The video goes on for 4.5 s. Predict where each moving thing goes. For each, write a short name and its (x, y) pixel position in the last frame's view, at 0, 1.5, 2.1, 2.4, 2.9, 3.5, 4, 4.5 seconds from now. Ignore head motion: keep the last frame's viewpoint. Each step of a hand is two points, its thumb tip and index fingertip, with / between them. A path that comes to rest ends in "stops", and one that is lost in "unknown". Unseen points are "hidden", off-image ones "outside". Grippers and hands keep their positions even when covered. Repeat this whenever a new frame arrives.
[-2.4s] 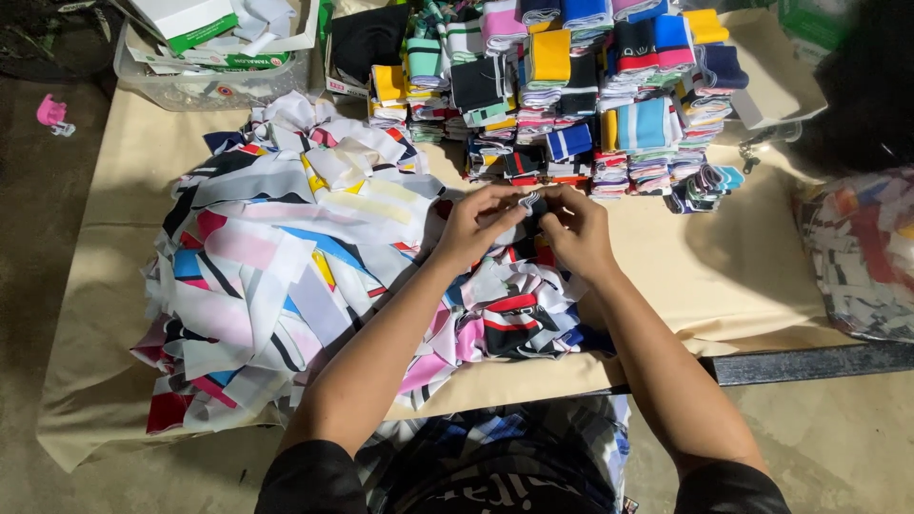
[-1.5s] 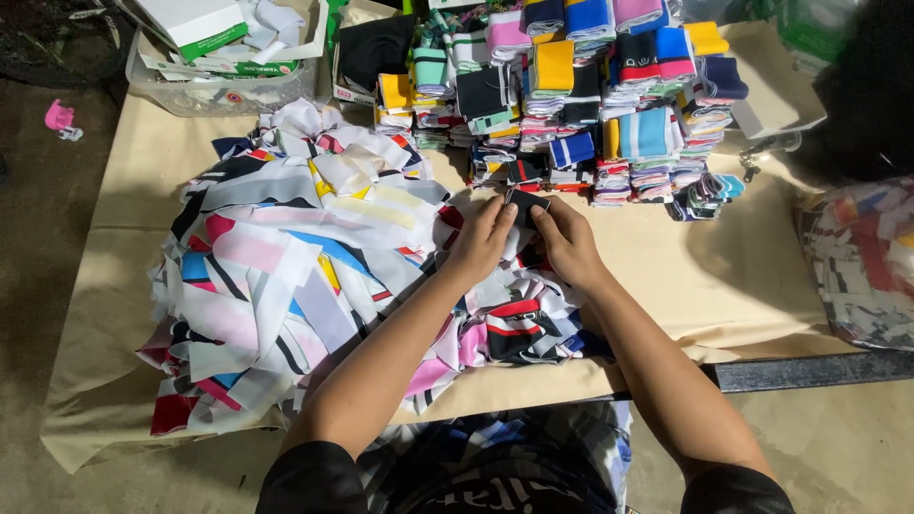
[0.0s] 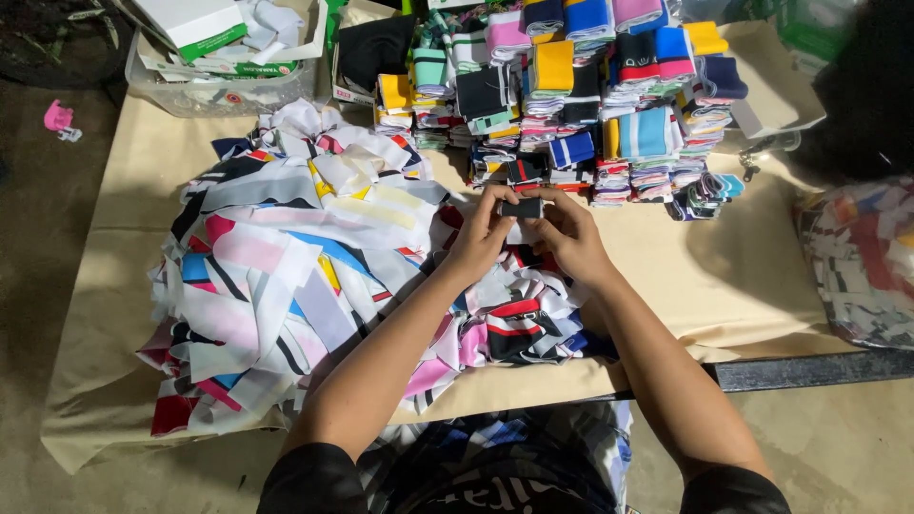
left hand: (508, 212)/(512, 204) (515, 203)/(516, 187) (518, 203)/(528, 198) (521, 209)/(517, 206) (509, 204)/(510, 205) (513, 208)/(530, 209) (526, 216)/(533, 192) (516, 213)/(525, 194)
right hand: (531, 217)/(526, 189) (527, 218)/(530, 194) (520, 223)/(517, 214) (526, 220)/(523, 210) (528, 218)/(528, 214) (536, 207)/(533, 215) (527, 209)/(528, 213) (527, 212)/(525, 208)

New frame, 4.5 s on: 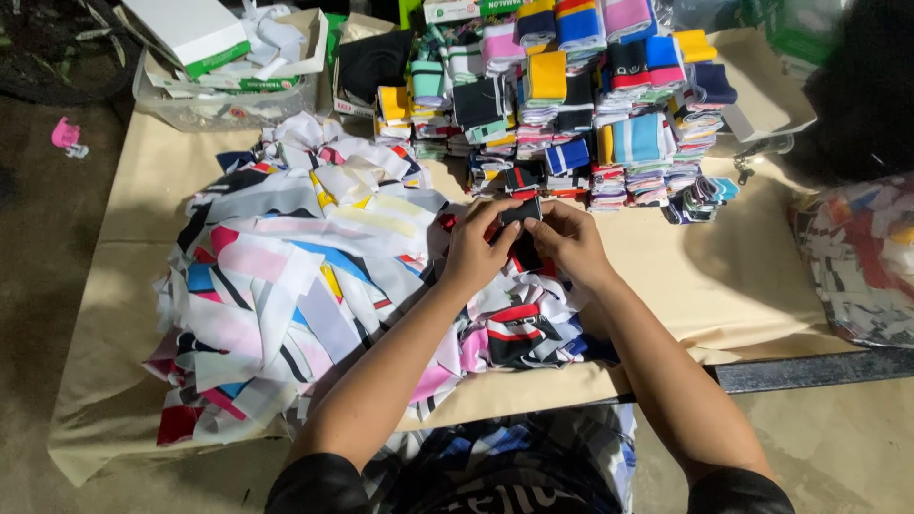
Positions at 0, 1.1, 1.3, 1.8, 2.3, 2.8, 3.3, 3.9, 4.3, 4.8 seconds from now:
black fabric strip with white stripe: (521, 213) (516, 214) (520, 215) (519, 216) (520, 212) (519, 212) (521, 210) (508, 177) (524, 168) (526, 173)
left hand: (513, 220)/(521, 201) (521, 217)/(523, 215) (522, 217)/(511, 238) (512, 212)/(511, 239) (514, 211)/(510, 238) (509, 207)/(512, 228) (512, 212)/(510, 210) (490, 183)/(486, 180) (511, 169)/(501, 167) (510, 174)/(500, 174)
right hand: (524, 219)/(522, 215) (524, 218)/(524, 209) (525, 219)/(524, 214) (531, 207)/(527, 218) (530, 205)/(529, 223) (529, 205)/(525, 223) (534, 204)/(528, 217) (549, 196)/(544, 220) (551, 196)/(545, 216) (560, 198)/(552, 212)

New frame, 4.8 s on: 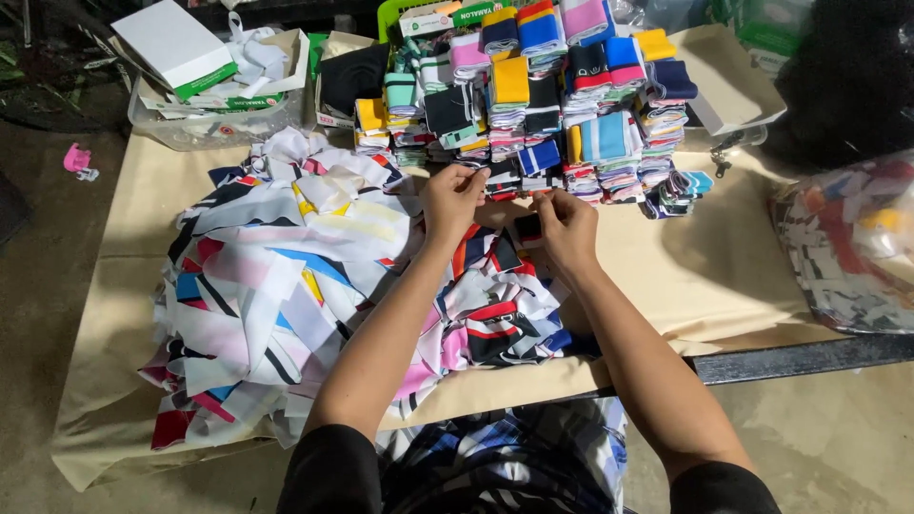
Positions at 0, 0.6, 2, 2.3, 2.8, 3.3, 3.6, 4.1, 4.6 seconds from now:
black, red and white fabric strip: (504, 253) (497, 246) (500, 217) (497, 219) (499, 231) (503, 238) (504, 230) (509, 226) (496, 238)
left hand: (486, 173)/(477, 175) (503, 254)/(508, 234) (500, 227)/(505, 220) (500, 227)/(494, 226) (495, 222)/(500, 223) (494, 223)/(495, 218) (486, 219)/(490, 215) (503, 231)/(510, 214) (503, 242)/(514, 220)
right hand: (535, 194)/(528, 209) (555, 189)/(548, 204) (504, 218)/(509, 206) (504, 214)/(506, 199) (524, 206)/(518, 189) (519, 223)/(514, 200) (526, 233)/(523, 199) (511, 232)/(513, 200) (497, 242)/(502, 208)

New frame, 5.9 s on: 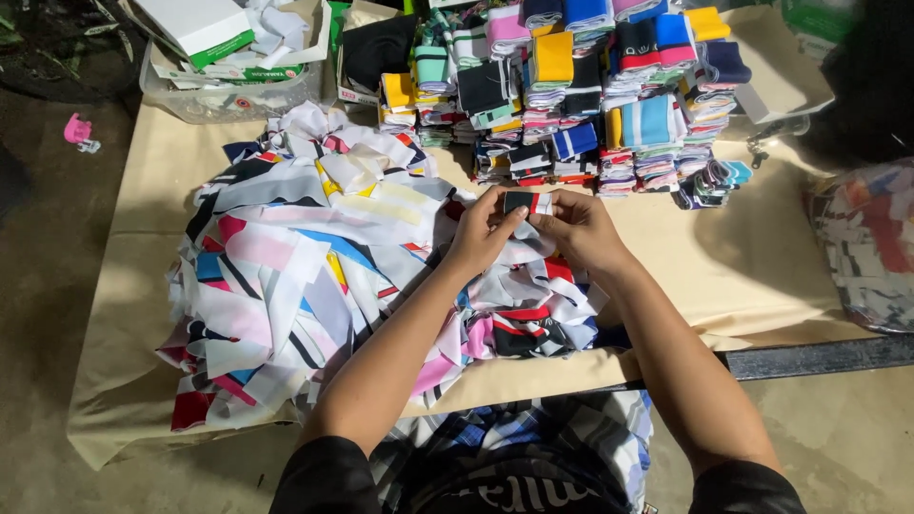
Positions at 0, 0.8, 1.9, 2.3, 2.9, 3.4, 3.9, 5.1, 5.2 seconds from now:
right hand: (524, 215)/(527, 210) (540, 214)/(524, 203) (531, 209)/(533, 199) (528, 209)/(523, 207) (525, 210)/(522, 200) (531, 216)/(515, 200) (544, 217)/(521, 202) (540, 203)/(541, 219) (544, 199)/(547, 221)

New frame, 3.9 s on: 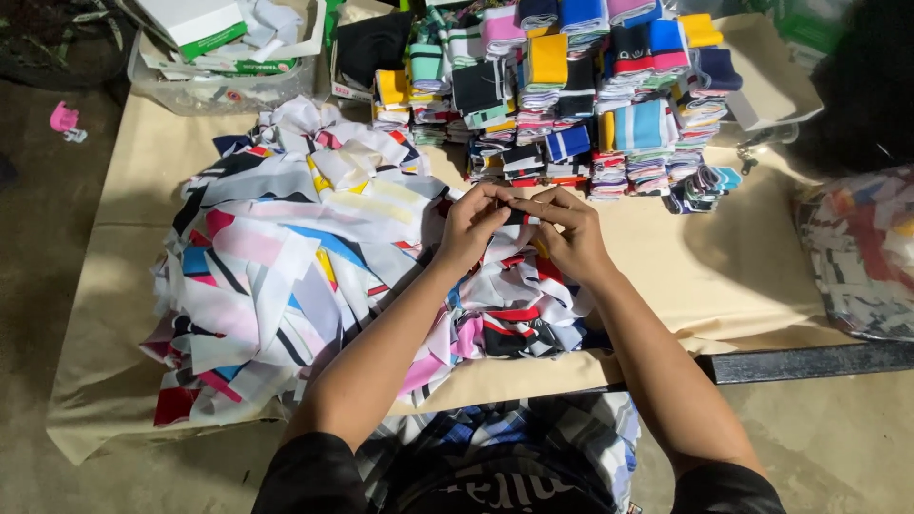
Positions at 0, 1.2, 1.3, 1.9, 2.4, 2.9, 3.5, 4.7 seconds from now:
left hand: (508, 206)/(510, 199) (504, 202)/(505, 197) (508, 204)/(505, 195) (518, 211)/(525, 191) (516, 209)/(521, 201) (505, 200)/(517, 200) (518, 209)/(511, 177) (495, 184)/(516, 186)
right hand: (537, 218)/(514, 202) (533, 204)/(534, 220) (537, 200)/(539, 222) (542, 200)/(537, 216) (533, 214)/(524, 203) (534, 213)/(526, 210) (534, 200)/(529, 205) (530, 219)/(521, 207)

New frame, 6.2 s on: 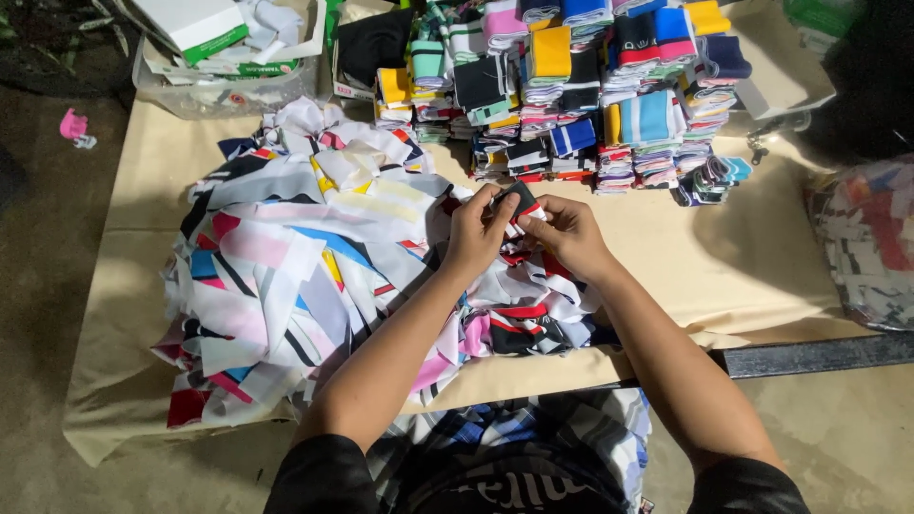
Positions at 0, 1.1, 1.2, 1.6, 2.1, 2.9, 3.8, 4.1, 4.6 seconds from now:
left hand: (516, 194)/(511, 210) (525, 200)/(513, 202) (524, 199)/(516, 199) (522, 204)/(517, 192) (518, 200)/(515, 198) (508, 190)/(512, 192) (516, 196)/(524, 197) (513, 196)/(512, 198) (517, 197)/(519, 203)
right hand: (517, 218)/(519, 219) (524, 205)/(524, 204) (524, 204)/(524, 203) (527, 198)/(525, 199) (525, 208)/(526, 205) (527, 199)/(520, 223) (519, 211)/(521, 224) (532, 211)/(528, 214) (530, 206)/(528, 219)

